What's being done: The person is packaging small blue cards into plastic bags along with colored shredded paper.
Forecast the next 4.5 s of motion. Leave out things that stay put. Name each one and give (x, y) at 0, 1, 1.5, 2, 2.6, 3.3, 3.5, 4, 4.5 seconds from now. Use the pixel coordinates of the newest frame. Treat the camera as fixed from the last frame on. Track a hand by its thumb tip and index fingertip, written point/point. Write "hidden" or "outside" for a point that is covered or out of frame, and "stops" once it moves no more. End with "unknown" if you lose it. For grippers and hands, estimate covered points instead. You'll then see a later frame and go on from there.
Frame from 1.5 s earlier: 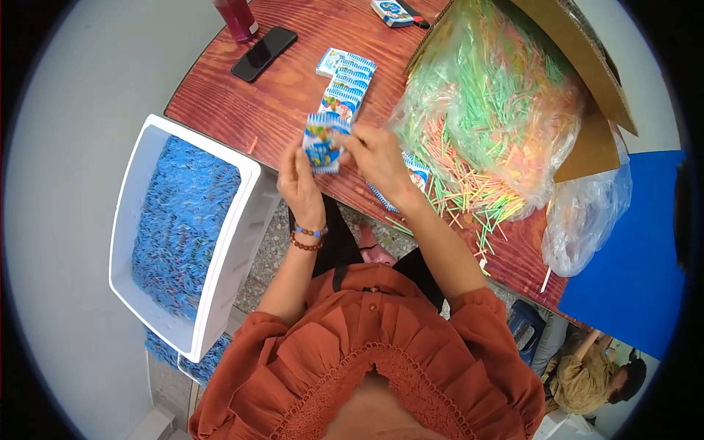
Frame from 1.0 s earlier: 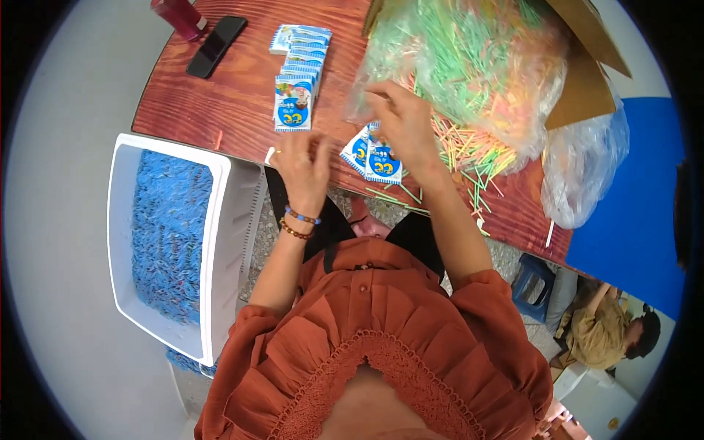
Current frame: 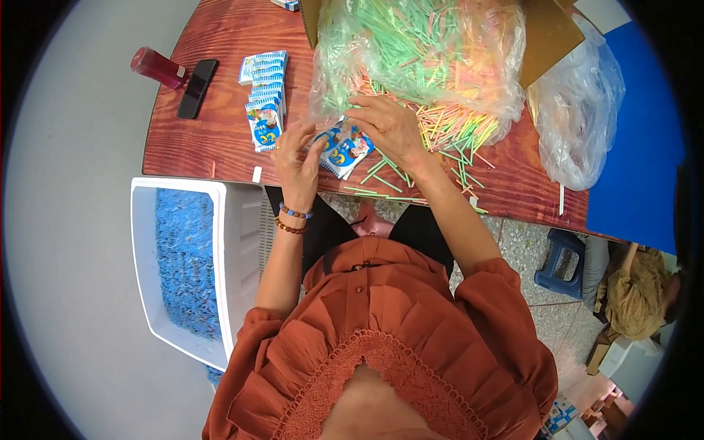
blue and white printed packet: (344, 145) (352, 159) (363, 165) (360, 163) (356, 164) (360, 155) (365, 152) (373, 145) (379, 130)
bunch of colored candy straws: hidden hidden hidden hidden (452, 113) (444, 106) (445, 105) (428, 117) (412, 110)
left hand: (324, 139)/(321, 131) (317, 148)/(332, 152) (331, 147)/(346, 150) (329, 148)/(345, 152) (328, 150)/(341, 150) (340, 144)/(350, 141) (341, 143)/(354, 140) (341, 129)/(363, 125) (355, 120)/(370, 113)
right hand: (356, 119)/(353, 114) (375, 150)/(373, 154) (367, 187)/(361, 178) (457, 119)/(451, 110) (457, 114)/(450, 104) (441, 104)/(431, 102) (443, 104)/(433, 103) (417, 117)/(403, 113) (412, 111)/(395, 86)

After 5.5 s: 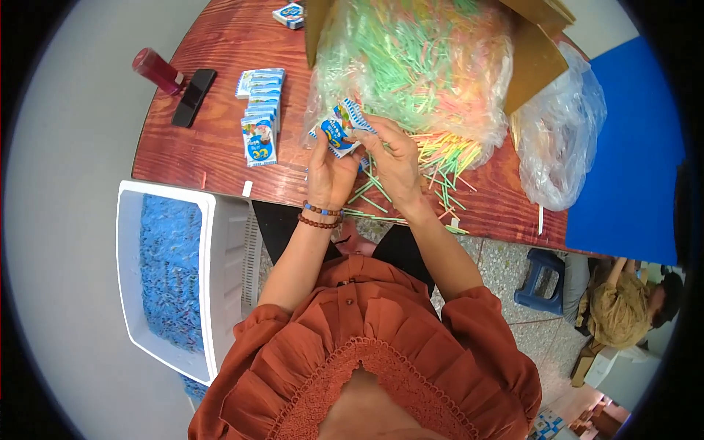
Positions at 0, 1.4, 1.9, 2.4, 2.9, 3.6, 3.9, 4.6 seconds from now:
blue and white printed packet: (342, 128) (260, 146) stops
left hand: (317, 129)/(338, 115) (316, 164)/(312, 158) (318, 162)/(319, 155) (315, 164)/(321, 163) (317, 157)/(332, 163) stops
right hand: (362, 133)/(356, 127) (357, 149)/(356, 142) (349, 158)/(346, 159) (352, 164)/(347, 163) (356, 185)/(351, 174) (437, 143)/(433, 135) (437, 141)/(435, 134) (437, 143)/(426, 134)

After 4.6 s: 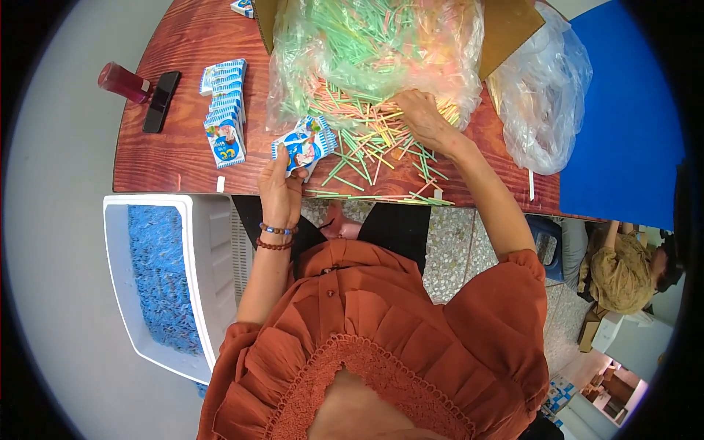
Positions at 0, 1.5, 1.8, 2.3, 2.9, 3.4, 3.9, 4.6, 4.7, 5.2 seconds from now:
blue and white printed packet: (300, 146) (328, 124) (328, 121) (328, 116) (274, 110) (224, 150) stops
blue and white printed packet: hidden hidden hidden hidden hidden hidden (312, 145) (293, 141) (295, 146) (301, 129)
bunch of colored candy straws: (396, 111) (384, 91) (380, 92) hidden hidden hidden hidden hidden hidden hidden
left hand: (280, 148)/(294, 149) (303, 122)/(319, 130) (300, 124)/(316, 128) (303, 116)/(319, 110) (258, 128)/(269, 115) (238, 169)/(223, 159) (299, 151)/(281, 148) (277, 140)/(278, 140) (279, 139)/(279, 137) (285, 137)/(283, 134)
right hand: (407, 113)/(395, 105) (382, 86)/(370, 79) (379, 85)/(359, 75) (354, 90)/(340, 72) (303, 113)/(293, 108) (235, 135)/(241, 140) (331, 133)/(330, 130) (321, 131)/(321, 130) (318, 134)/(321, 133) (329, 117)/(325, 112)

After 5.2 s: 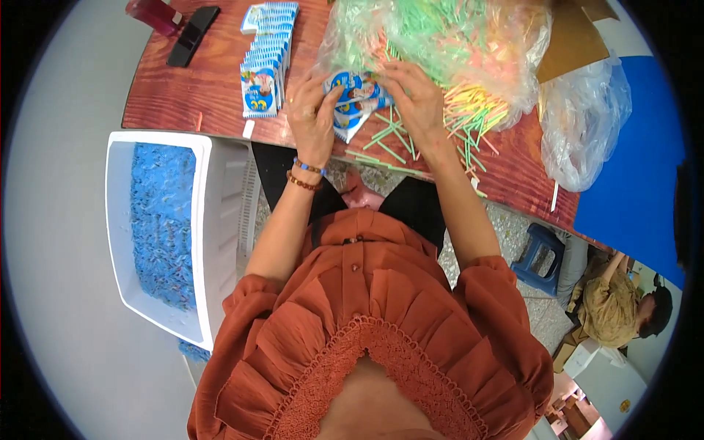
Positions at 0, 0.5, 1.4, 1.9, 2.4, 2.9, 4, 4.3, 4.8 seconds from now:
blue and white printed packet: (354, 88) (353, 106) (364, 113) (370, 111) (362, 111) (358, 97) (369, 64) (375, 72) (380, 68)
bunch of colored candy straws: hidden hidden hidden hidden (461, 91) (430, 82) (439, 64) (440, 52) (422, 58)
left hand: (335, 92)/(333, 89) (337, 96)/(340, 91) (329, 101)/(345, 107) (342, 101)/(354, 106) (334, 102)/(347, 108) (338, 92)/(352, 97) (339, 64)/(354, 61) (346, 70)/(364, 70) (352, 66)/(370, 62)
right hand: (387, 82)/(383, 76) (374, 100)/(373, 99) (399, 132)/(394, 123) (472, 115)/(469, 109) (471, 109)/(462, 95) (432, 81)/(422, 75) (448, 53)/(425, 53) (450, 42)/(424, 36) (431, 46)/(401, 34)

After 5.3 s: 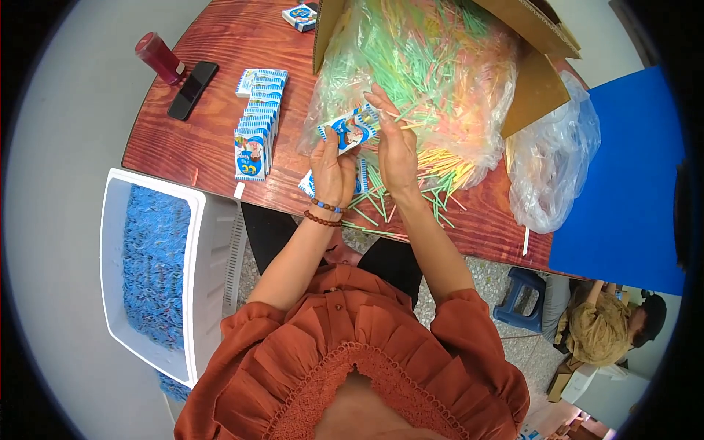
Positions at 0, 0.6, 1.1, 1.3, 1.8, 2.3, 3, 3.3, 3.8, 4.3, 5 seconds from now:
blue and white printed packet: (351, 129) (355, 125) (351, 124) (351, 119) (313, 127) (250, 164) stops
bunch of colored candy straws: (391, 119) (384, 106) hidden hidden hidden hidden hidden hidden hidden hidden hidden
left hand: (326, 129)/(344, 121) (332, 124)/(347, 119) (334, 122)/(348, 115) (332, 124)/(345, 114) (292, 134)/(309, 119) (265, 185)/(242, 172) (330, 177)/(312, 170) (316, 175)/(308, 177) (311, 169)/(317, 166) (300, 172)/(313, 176) (316, 173)/(331, 174)
right hand: (381, 116)/(365, 97) (381, 94)/(361, 92) (372, 94)/(363, 79) (373, 79)/(359, 67) (334, 125)/(331, 121) (265, 152)/(267, 145) (363, 170)/(362, 163) (362, 164)/(364, 154) (350, 174)/(352, 179) (395, 174)/(388, 175) (451, 159)/(447, 149)

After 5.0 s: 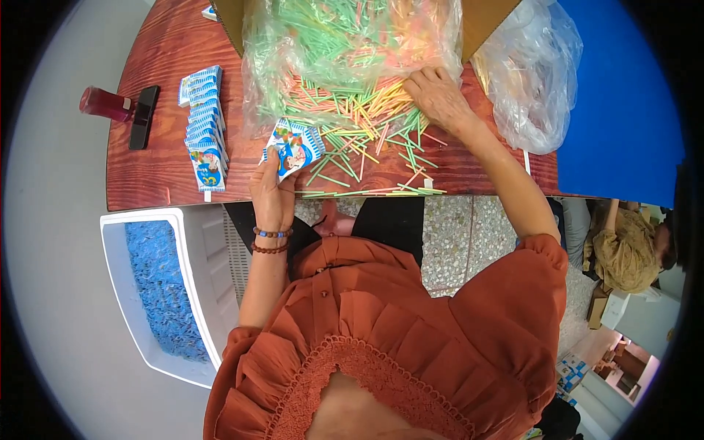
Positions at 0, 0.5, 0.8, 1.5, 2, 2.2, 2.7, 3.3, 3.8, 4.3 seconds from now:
blue and white printed packet: (295, 154) (295, 154) (293, 154) (296, 153) (295, 154) (297, 154) (312, 130) (313, 130) (323, 120) (309, 109)
bunch of colored candy straws: hidden hidden hidden (386, 97) (382, 93) (377, 102) (384, 81) (351, 111) (354, 101) hidden
left hand: (269, 152)/(286, 148) (271, 151)/(288, 145) (270, 152)/(285, 144) (270, 150)/(285, 143) (269, 151)/(285, 146) (272, 150)/(287, 144) (283, 128)/(299, 127) (284, 128)/(306, 125) (291, 121)/(311, 114) (284, 116)/(301, 102)
right hand: (417, 94)/(409, 84) (418, 94)/(410, 81) (415, 99)/(404, 89) (387, 96)/(380, 90) (374, 91)/(367, 89) (370, 101)/(365, 100) (394, 62)/(387, 62) (348, 100)/(339, 100) (347, 92)/(329, 85) (366, 73)/(340, 56)

